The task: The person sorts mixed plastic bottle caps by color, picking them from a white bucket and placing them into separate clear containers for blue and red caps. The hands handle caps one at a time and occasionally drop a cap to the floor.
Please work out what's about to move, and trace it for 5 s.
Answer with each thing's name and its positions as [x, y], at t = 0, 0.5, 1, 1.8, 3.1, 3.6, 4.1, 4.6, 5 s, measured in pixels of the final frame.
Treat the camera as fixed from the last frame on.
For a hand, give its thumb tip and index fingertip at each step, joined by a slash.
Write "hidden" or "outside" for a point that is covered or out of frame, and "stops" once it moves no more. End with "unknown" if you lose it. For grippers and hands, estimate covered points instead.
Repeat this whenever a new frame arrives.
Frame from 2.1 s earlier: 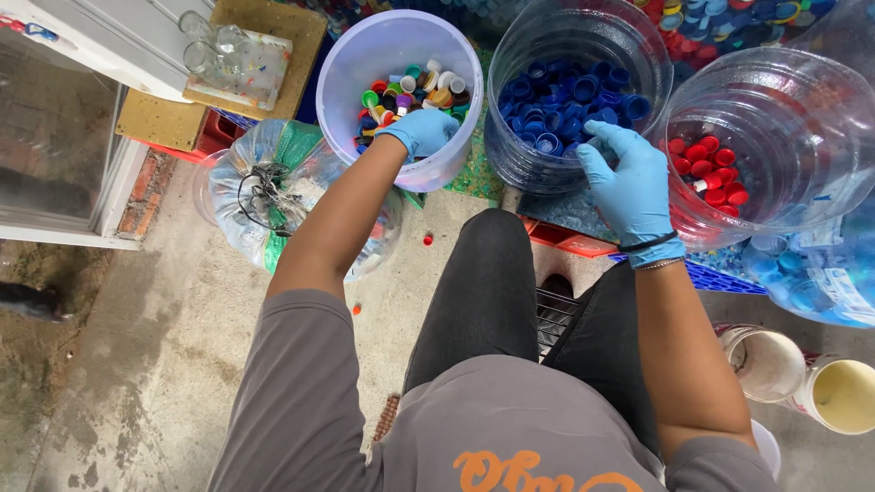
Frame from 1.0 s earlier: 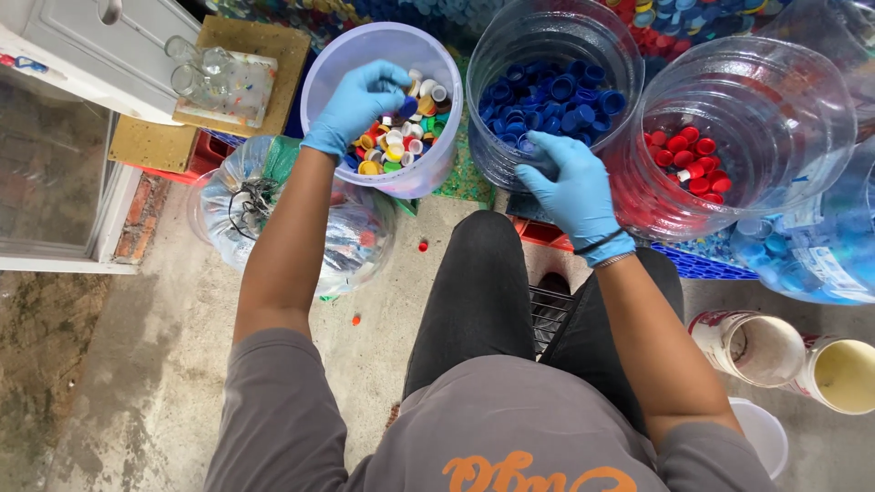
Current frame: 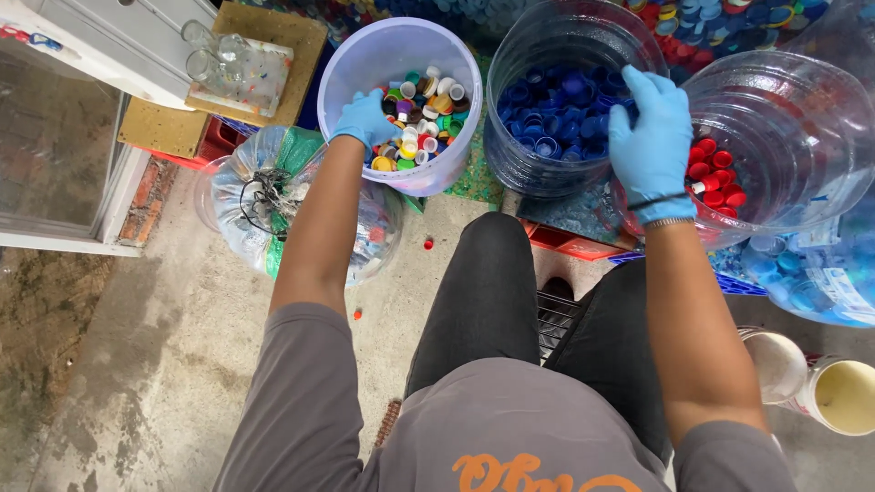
dark blue bottle cap: hidden hidden hidden hidden [419, 114] [484, 93] hidden hidden hidden
dark blue bottle cap: hidden hidden hidden hidden [406, 139] [455, 117] hidden hidden hidden
left hand: [403, 133]/[383, 91] [461, 139]/[466, 136] [461, 135]/[460, 128] [439, 156]/[442, 153] [417, 130]/[419, 120] [461, 106]/[469, 98] [527, 77]/[555, 74] [415, 82]/[422, 69] [409, 143]/[409, 122]
right hand: [616, 109]/[625, 68] [612, 176]/[616, 146] [604, 185]/[610, 152] [597, 186]/[602, 155] [450, 141]/[443, 100] [485, 107]/[481, 85] [622, 120]/[632, 89] [654, 204]/[661, 178] [622, 212]/[625, 184]

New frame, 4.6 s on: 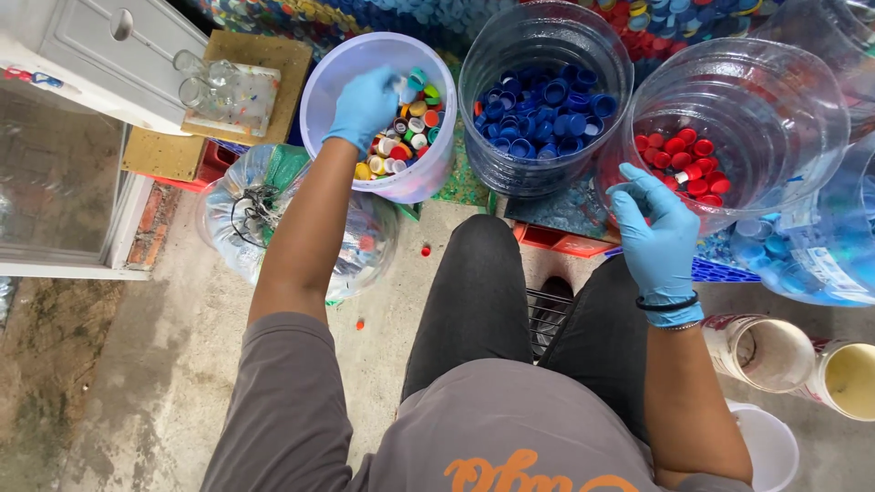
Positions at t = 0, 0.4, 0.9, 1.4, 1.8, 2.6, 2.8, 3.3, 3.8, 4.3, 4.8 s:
orange bottle cap: [477, 108] [477, 108] [477, 108] hidden hidden [485, 111] [499, 95] outside hidden hidden hidden
left hand: [391, 93]/[397, 80] [394, 152]/[393, 132] [396, 157]/[395, 154] [390, 146]/[396, 141] [391, 144]/[396, 138] [392, 143]/[397, 137] [390, 141]/[398, 138] [384, 145]/[392, 140] [378, 155]/[384, 150] [382, 133]/[390, 129] [386, 116]/[391, 107]
right hand: [619, 192]/[624, 167] [590, 202]/[591, 176] [507, 113]/[502, 102] [472, 111]/[485, 102] [475, 120]/[482, 107] [484, 105]/[484, 102] [501, 91]/[500, 87] [860, 12]/outside outside [644, 128]/[632, 111] [566, 173]/[559, 157]

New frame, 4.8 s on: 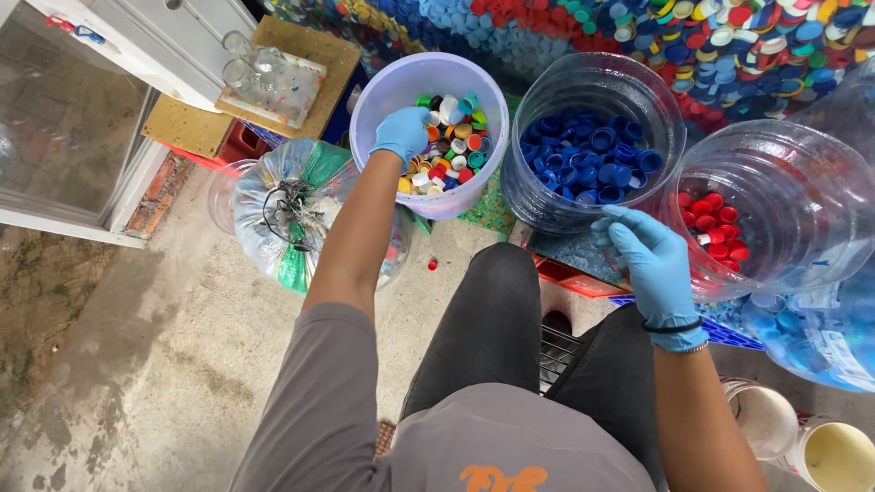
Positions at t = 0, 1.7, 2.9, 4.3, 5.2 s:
left hand: [426, 131]/[430, 123] [429, 148]/[426, 155] [459, 184]/[463, 183] [429, 183]/[422, 183] [440, 187]/[442, 157]
right hand: [612, 224]/[607, 207] outside [629, 263]/[634, 242] outside [654, 263]/[665, 235]

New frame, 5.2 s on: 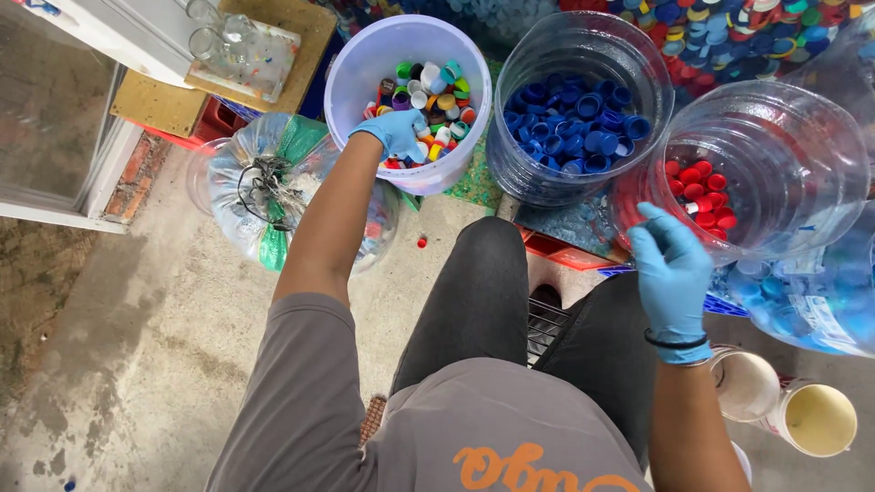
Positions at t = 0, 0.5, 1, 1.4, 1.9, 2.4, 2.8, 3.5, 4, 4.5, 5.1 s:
red bottle cap: hidden hidden hidden hidden hidden [452, 116] [573, 171] hidden hidden hidden hidden
red bottle cap: hidden hidden hidden hidden hidden hidden hidden hidden hidden [422, 126] [445, 126]
left hand: [420, 159]/[422, 128] [419, 109]/[421, 87] [437, 151]/[440, 126] [448, 148]/[457, 140] [442, 149]/[454, 143] [456, 116]/[475, 75] [575, 172]/[627, 97] [410, 164]/[412, 149] [436, 146]/[438, 146] [430, 143]/[433, 137] [447, 135]/[465, 109]
right hand: [634, 231]/[644, 202] [609, 243]/[617, 219] [603, 248]/[610, 224] [605, 249]/[613, 227] [602, 253]/[609, 230] [537, 221]/[551, 186] [549, 186]/[575, 144] [758, 205]/[791, 178] [693, 226]/[707, 203] [655, 228]/[667, 205] [512, 187]/[519, 154]

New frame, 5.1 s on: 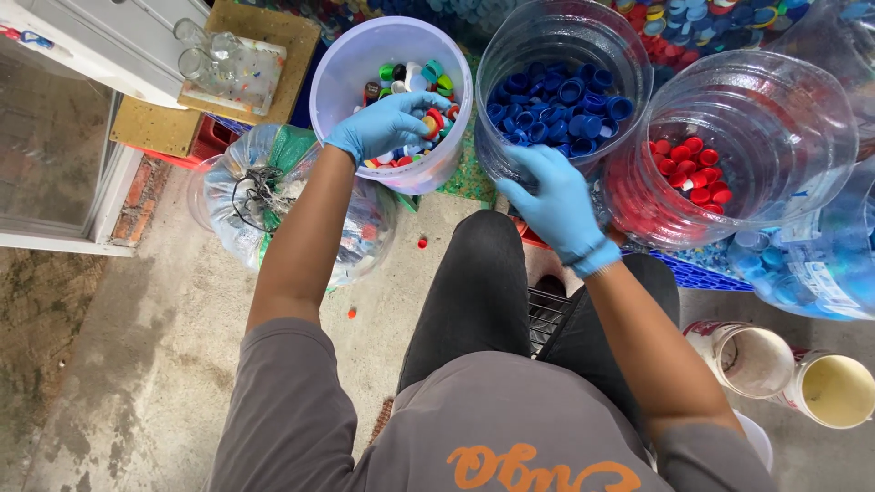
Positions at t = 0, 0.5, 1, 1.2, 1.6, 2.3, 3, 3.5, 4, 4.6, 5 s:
red bottle cap: [429, 126] [438, 127] [451, 109] [446, 116] [451, 115] [444, 108] [748, 135] hidden hidden hidden hidden
gold bottle cap: [436, 119] [431, 125] [430, 111] [432, 113] [442, 108] [432, 102] hidden hidden hidden hidden hidden
left hand: [432, 134]/[448, 107] [431, 132]/[458, 96] [428, 115]/[444, 77] [430, 118]/[449, 77] [454, 121]/[448, 102] [436, 108]/[436, 93] [396, 156]/[398, 160] [376, 133]/[377, 94] [382, 154]/[367, 126] [396, 148]/[402, 134] [414, 122]/[414, 111]
right hand: [497, 180]/[502, 147] [440, 138]/[436, 104] [440, 120]/[434, 89] [431, 126]/[428, 96] [439, 121]/[442, 96] [432, 118]/[437, 91] [742, 140]/[733, 127] [776, 141]/[774, 120] [705, 197]/[693, 175] [684, 210]/[669, 188] [678, 214]/[660, 195]

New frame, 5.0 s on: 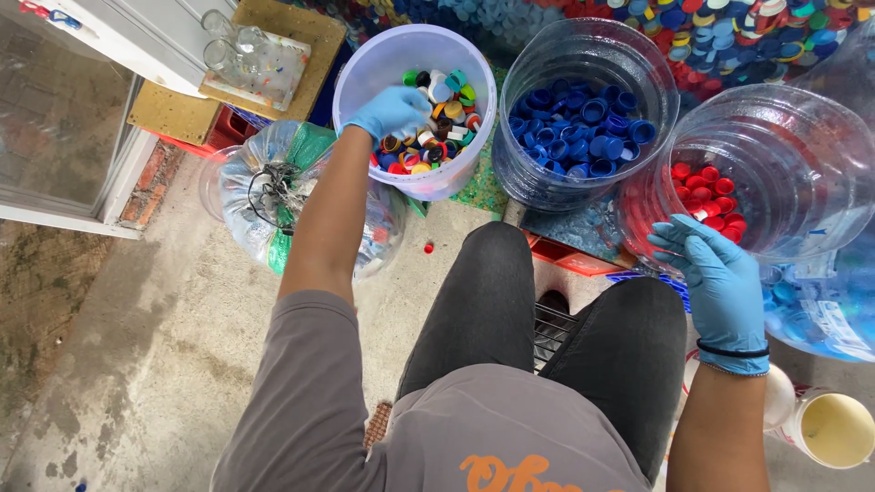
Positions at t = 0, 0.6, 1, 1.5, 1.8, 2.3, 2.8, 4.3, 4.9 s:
red bottle cap: hidden hidden [418, 90] [497, 140] [526, 144] [798, 187] hidden hidden hidden
left hand: [432, 126]/[432, 114] [442, 115]/[441, 97] [422, 100]/[419, 71] [493, 151]/[504, 102] [497, 153]/[505, 116] [396, 118]/[390, 71] [398, 159]/[407, 155] [449, 131]/[464, 133] [425, 163]/[415, 166]
right hand: [691, 236]/[675, 215] [665, 235]/[656, 214] [564, 204]/[575, 169] [492, 163]/[489, 114] [520, 158]/[528, 123] [791, 199]/[802, 164] [820, 197]/[854, 168] [687, 173]/[711, 152] [776, 212]/[796, 192]

